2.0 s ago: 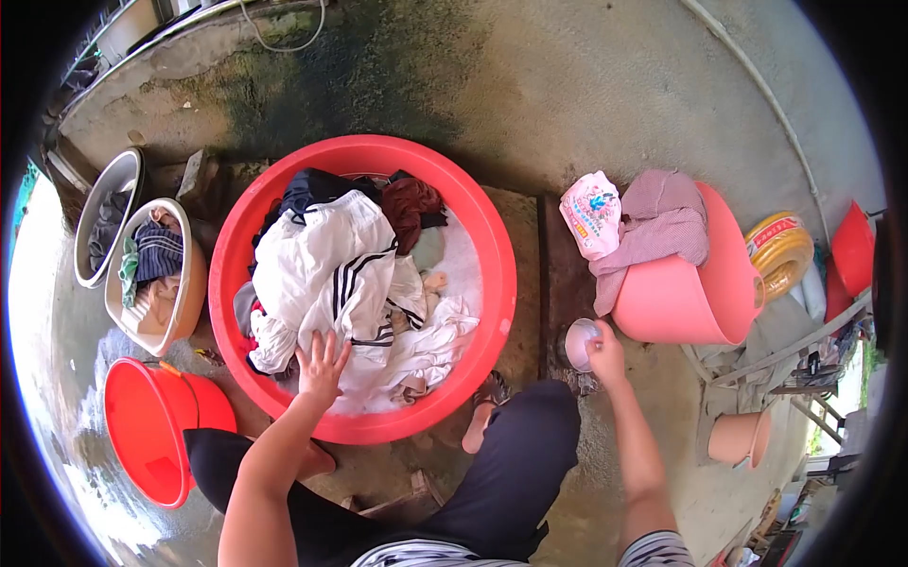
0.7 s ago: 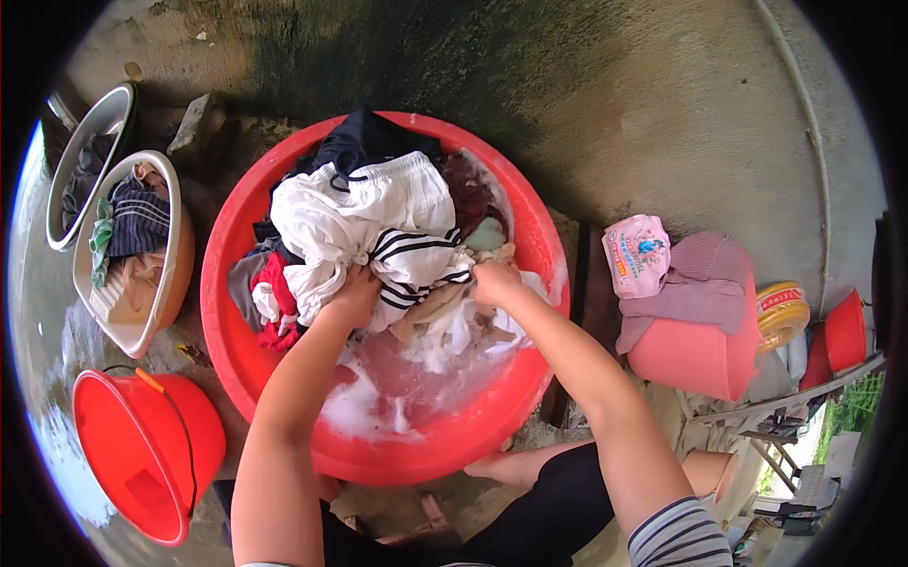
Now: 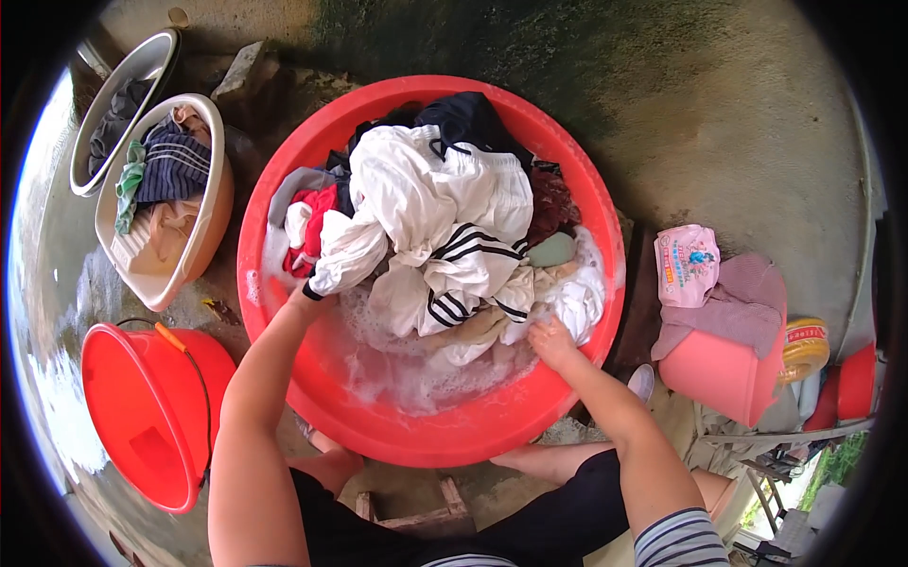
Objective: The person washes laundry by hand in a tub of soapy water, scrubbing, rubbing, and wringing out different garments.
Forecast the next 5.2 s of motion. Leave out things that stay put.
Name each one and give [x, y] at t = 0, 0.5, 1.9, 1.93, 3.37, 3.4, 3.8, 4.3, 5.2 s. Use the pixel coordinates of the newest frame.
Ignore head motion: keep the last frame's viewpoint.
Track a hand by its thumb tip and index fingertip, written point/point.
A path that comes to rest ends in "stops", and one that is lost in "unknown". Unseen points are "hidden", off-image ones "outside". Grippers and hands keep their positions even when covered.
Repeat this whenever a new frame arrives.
white T-shirt with red lettering: [348, 252] [339, 229] [370, 236] [375, 236] [488, 260] [496, 248] [503, 186] [446, 302] [456, 320]
plain white garment: [570, 302] [569, 281] hidden hidden [559, 341] stops
left hand: [342, 303]/[338, 280] [377, 298]/[359, 276] [420, 431]/[422, 407] [419, 429]/[420, 407] [179, 177]/[176, 167] [166, 155]/[165, 145] unknown
right hand: [534, 342]/[533, 338] [550, 323]/[549, 324] [409, 234]/[401, 215] [405, 234]/[396, 217] [796, 236]/[782, 226] [792, 229]/[776, 221] [768, 246]/[760, 243] [540, 344]/[548, 330] [545, 436]/[538, 425]

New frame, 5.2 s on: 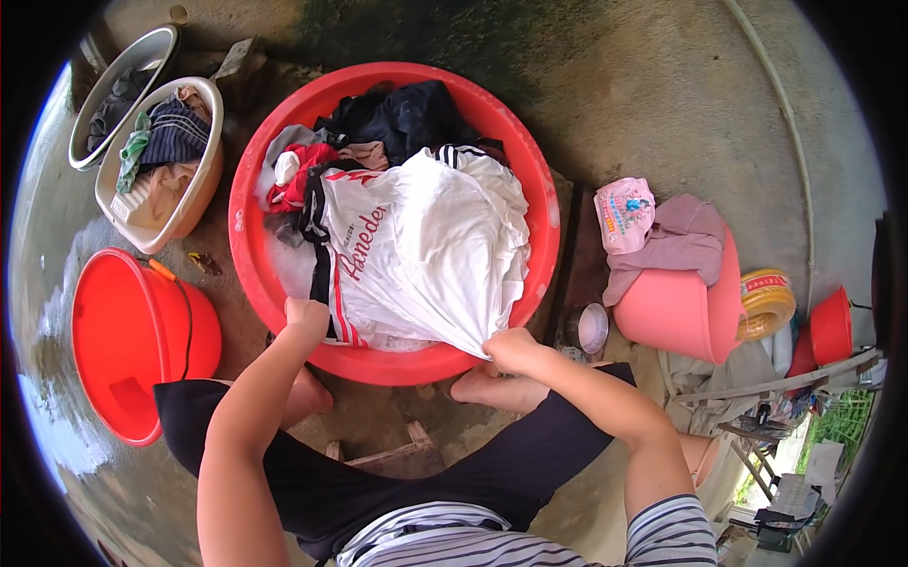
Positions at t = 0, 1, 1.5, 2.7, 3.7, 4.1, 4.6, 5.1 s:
white T-shirt with red lettering: [411, 255] [403, 253] [382, 253] [372, 270] [414, 313] [414, 313] [414, 313] [381, 307]
white shorts with black stripes: [482, 170] [482, 170] [482, 170] [482, 170] [461, 144] [464, 130] [469, 133] [482, 174]
plain white garment: [502, 265] [502, 265] [502, 265] [502, 265] [483, 228] [512, 136] [519, 133] [551, 216]
grey patterned garment: hidden hidden hidden hidden [360, 155] [345, 144] [347, 137] [376, 140]
beige garment: [423, 278] [423, 278] [423, 278] [423, 278] [423, 278] [468, 220] [471, 235] [471, 235]
red garment: [298, 176] [298, 176] [298, 176] [298, 176] [297, 154] [307, 209] stops
left hand: [313, 322]/[313, 324] [292, 278]/[294, 274] [239, 256]/[254, 260] [323, 289]/[307, 253] [338, 190]/[350, 188] [302, 157]/[314, 161] [316, 169]/[298, 184] [350, 317]/[331, 297]
right hand: [502, 364]/[495, 355] [500, 241]/[504, 238] [468, 285]/[472, 290] [426, 283]/[440, 254] [498, 218]/[492, 216] [516, 142]/[512, 142] [495, 198]/[500, 175] [401, 337]/[403, 313]

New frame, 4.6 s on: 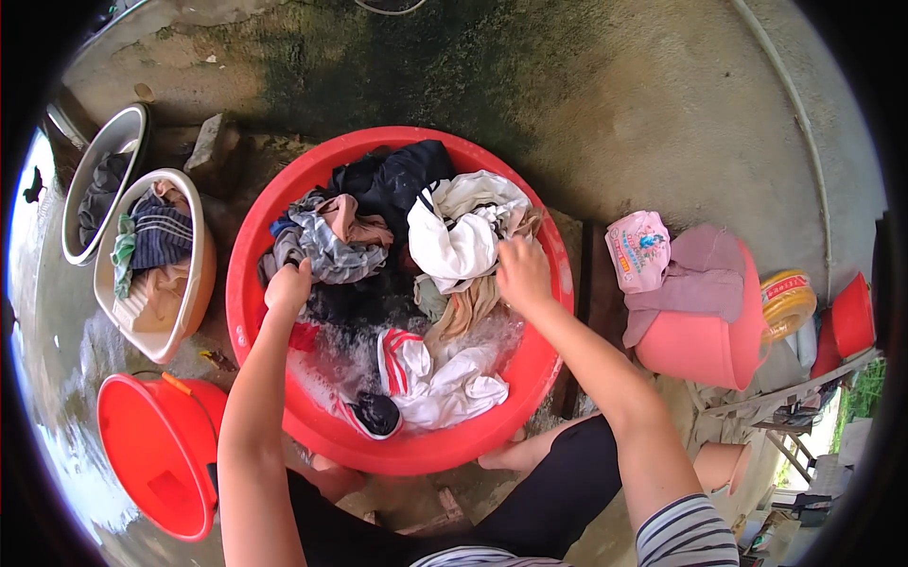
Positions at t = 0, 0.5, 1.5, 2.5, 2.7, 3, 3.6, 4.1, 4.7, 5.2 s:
white T-shirt with red lettering: [430, 386] [399, 383] [404, 376] [400, 390] [386, 372] [338, 371] [384, 371] [384, 383] [373, 387] [368, 376]
white shorts with black stripes: [461, 227] [471, 280] stops
plain white garment: [516, 224] [529, 330] stops
grey patterned garment: [329, 245] [341, 279] stops
left hand: [309, 262]/[295, 275] [369, 406]/[347, 385] [397, 369]/[410, 366] [379, 371]/[390, 374] [312, 361]/[302, 360] [330, 365]/[356, 369] [362, 364]/[362, 359] [354, 376]/[344, 384] [346, 377]/[341, 364] [326, 364]/[320, 363]
right hand: [502, 269]/[504, 244] [422, 412]/[422, 387] [403, 347]/[415, 342] [394, 347]/[399, 347] [439, 358]/[458, 344] [346, 427]/[351, 403] [409, 353]/[421, 349] [394, 411]/[399, 374] [336, 412]/[349, 394] [401, 400]/[396, 391]

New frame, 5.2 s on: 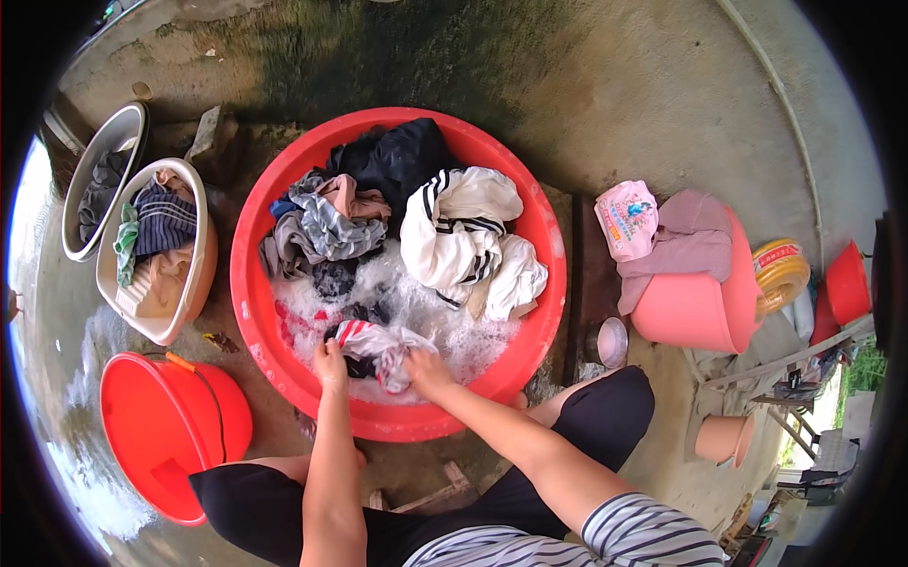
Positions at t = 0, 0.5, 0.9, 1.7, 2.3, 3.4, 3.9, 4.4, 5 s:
white T-shirt with red lettering: [380, 350] [388, 362] [400, 354] [385, 356] [362, 346] [367, 343] [354, 354] [396, 350] [376, 353]
left hand: [340, 337]/[334, 337] [358, 339]/[386, 338] [381, 338]/[395, 340] [348, 344]/[376, 338] [280, 324]/[274, 318] [396, 342]/[406, 341] [371, 354]/[387, 364] [389, 347]/[388, 351] [383, 346]/[400, 342]
right hand: [413, 370]/[409, 361] [367, 414]/[362, 395] [391, 323]/[403, 317] [350, 393]/[356, 370] [412, 367]/[406, 340] [388, 325]/[395, 327] [370, 383]/[382, 384] [455, 325]/[464, 328] [370, 370]/[378, 357]

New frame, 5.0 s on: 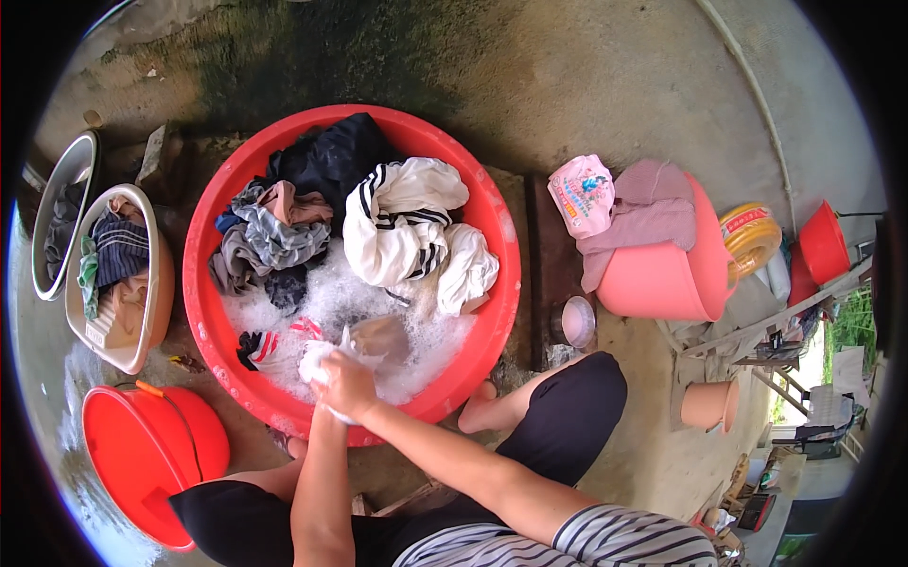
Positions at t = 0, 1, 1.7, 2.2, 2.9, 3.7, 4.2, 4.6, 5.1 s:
white T-shirt with red lettering: [321, 361] [336, 362] [309, 360] [352, 365] [331, 369] [343, 359] [338, 323] [346, 307] [370, 314]
left hand: [328, 352]/[344, 346] [358, 358]/[363, 358] [318, 359]/[335, 355] [379, 398]/[378, 387] [317, 332]/[340, 324] [295, 347]/[295, 353] [320, 300]/[347, 292] [316, 263]/[332, 248] [381, 277]/[396, 275]
right hand: [315, 381]/[321, 367] [386, 332]/[398, 334] [314, 379]/[320, 366] [376, 385]/[372, 352] [320, 418]/[322, 371] [396, 371]/[389, 361] [361, 391]/[351, 379] [429, 346]/[394, 326] [378, 212]/[371, 195]

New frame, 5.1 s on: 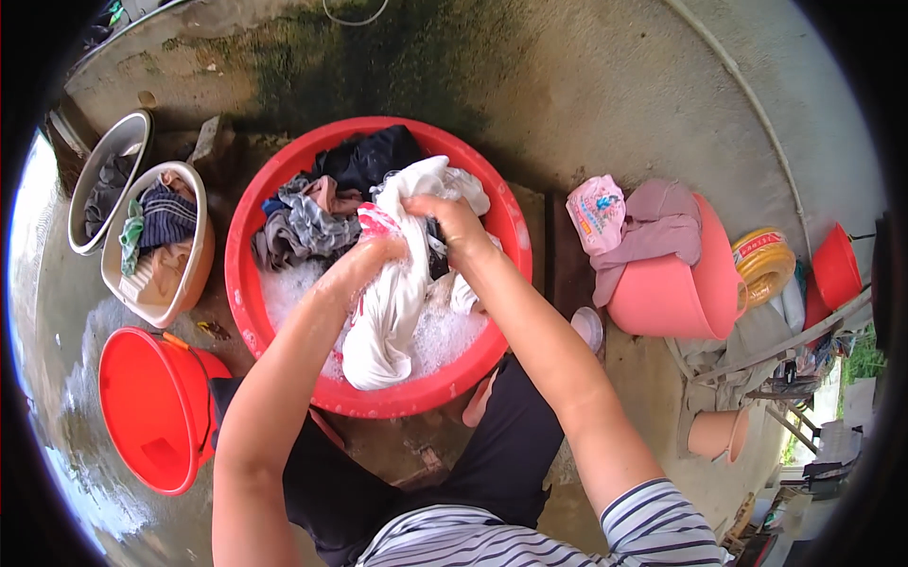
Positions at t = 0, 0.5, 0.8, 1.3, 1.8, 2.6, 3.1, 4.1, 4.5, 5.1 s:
white T-shirt with red lettering: [394, 283] [398, 302] [410, 281] [407, 305] [369, 302] [400, 237] [419, 330] [338, 302] [260, 342] [175, 389]
left hand: [406, 253]/[419, 256] [432, 267]/[419, 231] [428, 235]/[447, 246] [435, 260]/[414, 257] [380, 227]/[405, 248] [374, 213]/[352, 195] [489, 372]/[490, 358] [325, 293]/[336, 275] [126, 391]/[119, 374] [291, 302]/[280, 281]
right hand: [409, 201]/[405, 189] [408, 205]/[420, 186] [457, 176]/[433, 159] [425, 228]/[423, 218] [405, 272]/[408, 246] [440, 213]/[421, 206] [401, 304]/[402, 304] [443, 246]/[446, 246] [463, 305]/[464, 305] [356, 351]/[369, 330]

